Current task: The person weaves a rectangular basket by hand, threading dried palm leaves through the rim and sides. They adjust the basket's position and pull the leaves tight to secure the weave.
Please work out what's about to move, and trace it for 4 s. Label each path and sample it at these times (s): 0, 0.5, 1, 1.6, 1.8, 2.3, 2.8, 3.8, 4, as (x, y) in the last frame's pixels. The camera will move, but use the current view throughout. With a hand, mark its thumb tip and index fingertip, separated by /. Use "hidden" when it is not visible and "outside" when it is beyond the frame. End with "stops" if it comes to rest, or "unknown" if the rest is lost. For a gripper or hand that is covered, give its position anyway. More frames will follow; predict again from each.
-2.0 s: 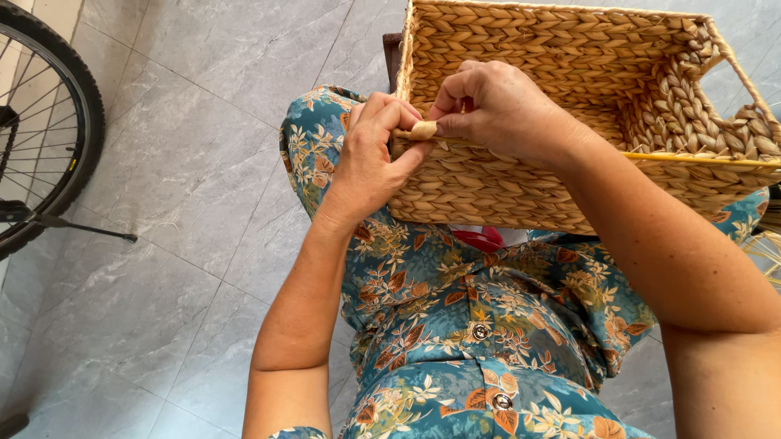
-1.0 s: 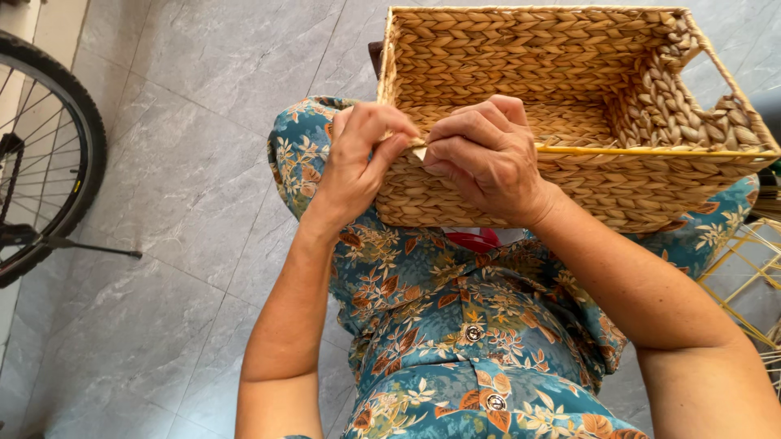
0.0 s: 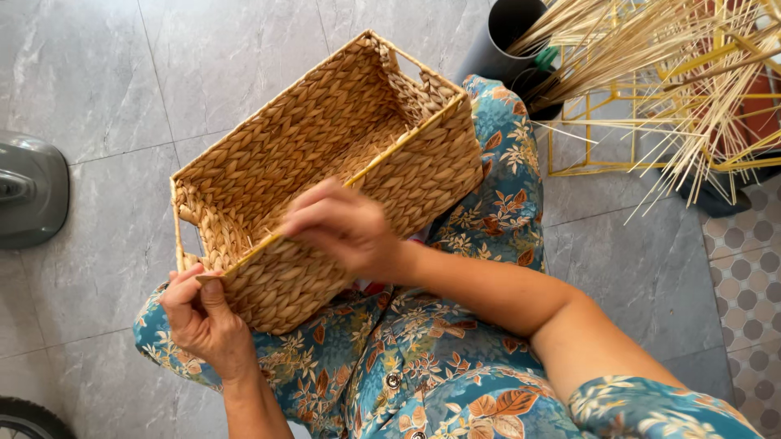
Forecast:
rectangular woven basket: (327, 183) (340, 161) (358, 142) (335, 152) (321, 153) (269, 140) (255, 131) (260, 168) (261, 175)
left hand: (210, 276)/(206, 283) (181, 221)/(182, 230) (214, 193)/(214, 197) (168, 190)/(171, 196) (174, 218)/(174, 227) (133, 246)/(139, 259) (113, 252)/(119, 261) unknown
right hand: (302, 234)/(297, 230) (636, 405)/(650, 385) (646, 391)/(634, 371) (387, 207)/(392, 191) (357, 214)/(361, 198) (332, 169)/(333, 151) (448, 167)/(441, 161) (482, 240)/(482, 252) (471, 203)/(472, 215)

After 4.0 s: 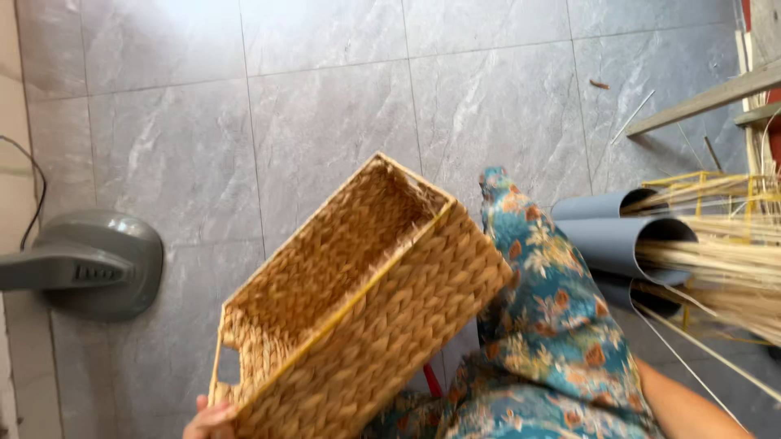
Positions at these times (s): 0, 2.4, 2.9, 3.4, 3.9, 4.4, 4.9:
rectangular woven basket: (354, 311) hidden (386, 317) (410, 359) stops
tied bundle of dried palm leaves: hidden outside (412, 159) (441, 333) (389, 283) (385, 277) (386, 267)
right hand: (542, 332)/(540, 341) outside (518, 271)/(476, 212) (573, 418)/(531, 388) (559, 297)/(548, 293) (495, 312)/(492, 292) (492, 315)/(496, 308)

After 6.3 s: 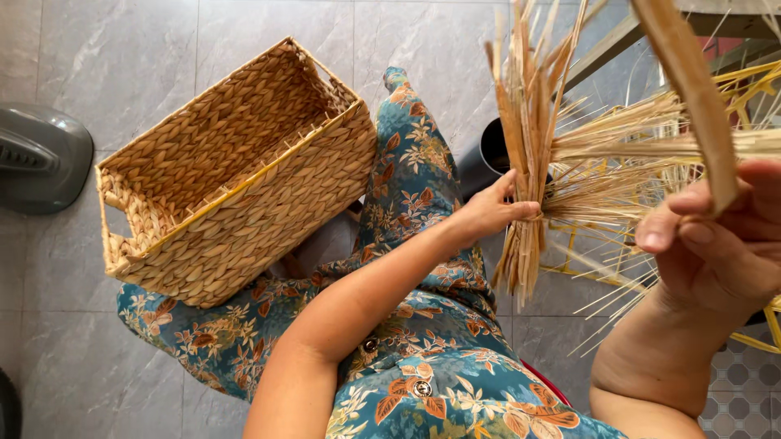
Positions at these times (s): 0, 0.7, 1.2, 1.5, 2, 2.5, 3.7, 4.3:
rectangular woven basket: (234, 173) (234, 173) (234, 173) (234, 173) (234, 173) (234, 173) (273, 150) (256, 159)
tied bundle of dried palm leaves: (527, 152) (534, 143) (550, 128) (538, 116) (433, 139) stops
long single dried palm leaf strip: (683, 79) (247, 178) (185, 233) (191, 224) (367, 143) (431, 168) (473, 80) (359, 164)
left hand: (546, 204)/(534, 163) (334, 215)/(360, 202) (293, 260)/(317, 243) (299, 261)/(327, 241) (373, 250)/(404, 248) (389, 266)/(412, 260) (225, 236)/(219, 227) (218, 250)/(214, 245)
right hand: (700, 234)/(730, 178) (453, 227)/(444, 205) (557, 104)/(555, 37) (518, 89)/(543, 25) (422, 140)/(393, 117) (480, 26)/(457, 61) (387, 149)/(390, 141) (360, 169)/(352, 160)

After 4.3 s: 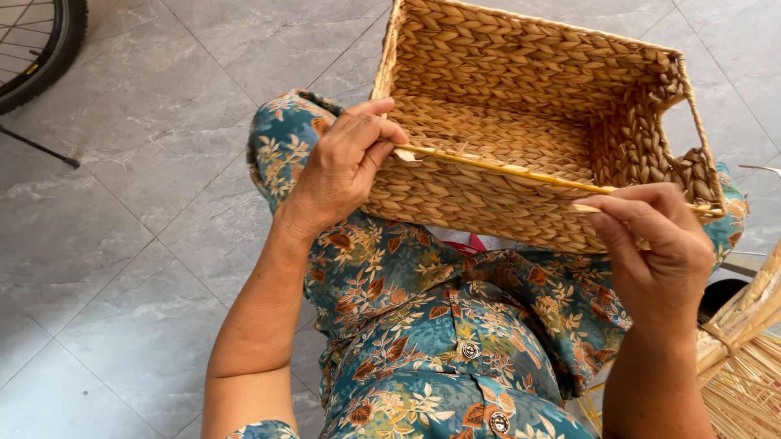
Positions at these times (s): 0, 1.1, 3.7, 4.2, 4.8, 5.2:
long single dried palm leaf strip: (588, 209) (613, 254) (493, 59) (499, 49) (512, 65) (483, 48)
left hand: (392, 141)/(396, 135) (417, 139)/(413, 130) (425, 121)/(420, 125) (429, 149)/(425, 130) (426, 146)/(419, 122) (429, 134)/(423, 123)
right hand: (583, 212)/(587, 199) (426, 164)/(435, 152) outside unknown

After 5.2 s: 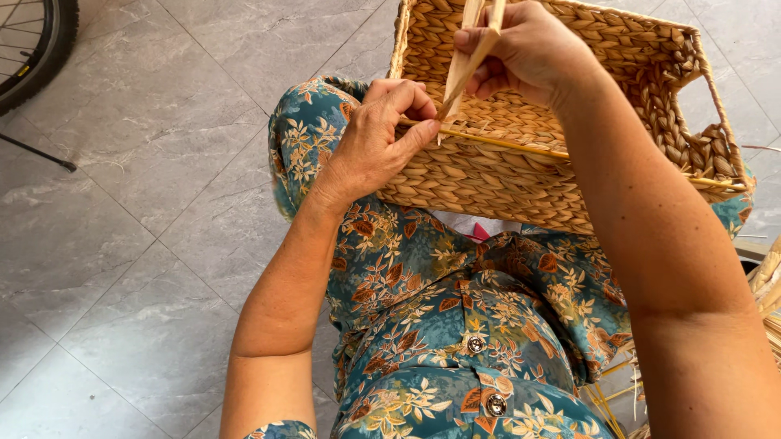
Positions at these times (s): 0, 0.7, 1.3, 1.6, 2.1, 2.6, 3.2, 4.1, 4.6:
rectangular woven basket: (559, 119) (561, 119) (562, 117) (560, 115) (554, 116) (557, 112) (547, 119) (493, 132) (498, 127)
long single dried palm leaf strip: (488, 37) (469, 29) (462, 43) (463, 30) (486, 302) (477, 322) (435, 305) outside outside
left hand: (436, 125)/(429, 115) (430, 119)/(427, 114) (436, 107)/(427, 112) (430, 105)/(419, 113) (432, 104)/(423, 112) (434, 102)/(421, 106) (418, 119)/(435, 121) (390, 110)/(383, 108) (395, 110)/(391, 110)
right hand: (461, 31)/(461, 44) (457, 74)/(450, 67) (460, 142)/(469, 118) (436, 145)/(442, 136) (510, 295)/(499, 285) (448, 298)/(436, 284) (405, 285)/(391, 271) outside outside

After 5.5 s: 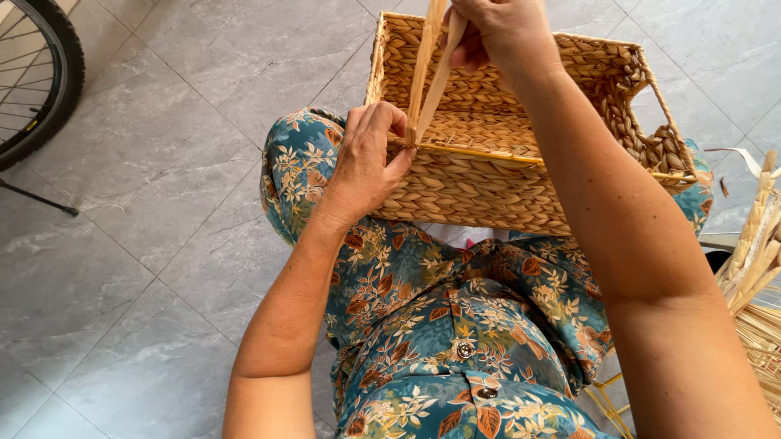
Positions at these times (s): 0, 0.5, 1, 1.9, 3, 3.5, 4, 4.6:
long single dried palm leaf strip: (431, 30) (422, 38) (430, 39) (471, 266) (582, 110) (471, 45) (486, 34) (479, 40)
left hand: (412, 150)/(402, 129) (415, 152)/(404, 125) (420, 145)/(409, 124) (425, 126)/(408, 132) (421, 140)/(434, 139) (434, 136)/(424, 143) (430, 150)/(435, 140) (435, 155)/(424, 144)
right hand: outside/(453, 15) (425, 38)/(421, 48) (423, 81)/(422, 94) (520, 348)/(520, 337) (777, 103)/(703, 120) unknown

